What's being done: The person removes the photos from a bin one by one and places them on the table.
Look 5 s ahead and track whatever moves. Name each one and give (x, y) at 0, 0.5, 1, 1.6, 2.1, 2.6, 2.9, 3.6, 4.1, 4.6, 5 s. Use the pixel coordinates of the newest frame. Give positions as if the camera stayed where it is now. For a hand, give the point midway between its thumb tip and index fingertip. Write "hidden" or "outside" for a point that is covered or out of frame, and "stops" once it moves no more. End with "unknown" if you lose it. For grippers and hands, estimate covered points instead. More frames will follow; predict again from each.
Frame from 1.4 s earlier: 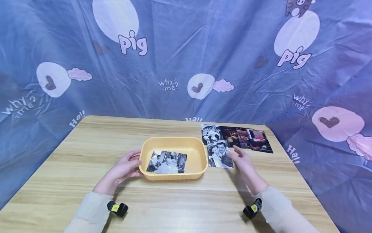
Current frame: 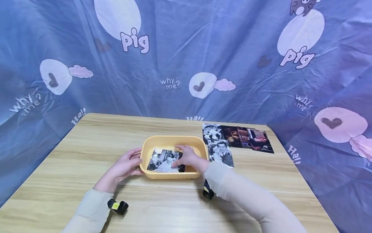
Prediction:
black-and-white photo of people in white: (166, 161) (166, 160) (166, 160) (167, 160) (169, 159) (197, 135) (229, 134) (243, 155) stops
right hand: (176, 158) (176, 160) (176, 160) (177, 160) (180, 153) (212, 134) (243, 137) (255, 159) (258, 155) (230, 132) (193, 140)

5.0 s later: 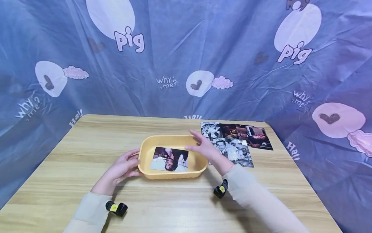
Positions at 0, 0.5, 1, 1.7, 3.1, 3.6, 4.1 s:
color portrait photo: (170, 159) (170, 159) (169, 160) (169, 158) (247, 136) (260, 151) (260, 153)
right hand: (191, 139) (180, 152) (181, 158) (181, 156) (263, 143) (277, 160) (278, 160)

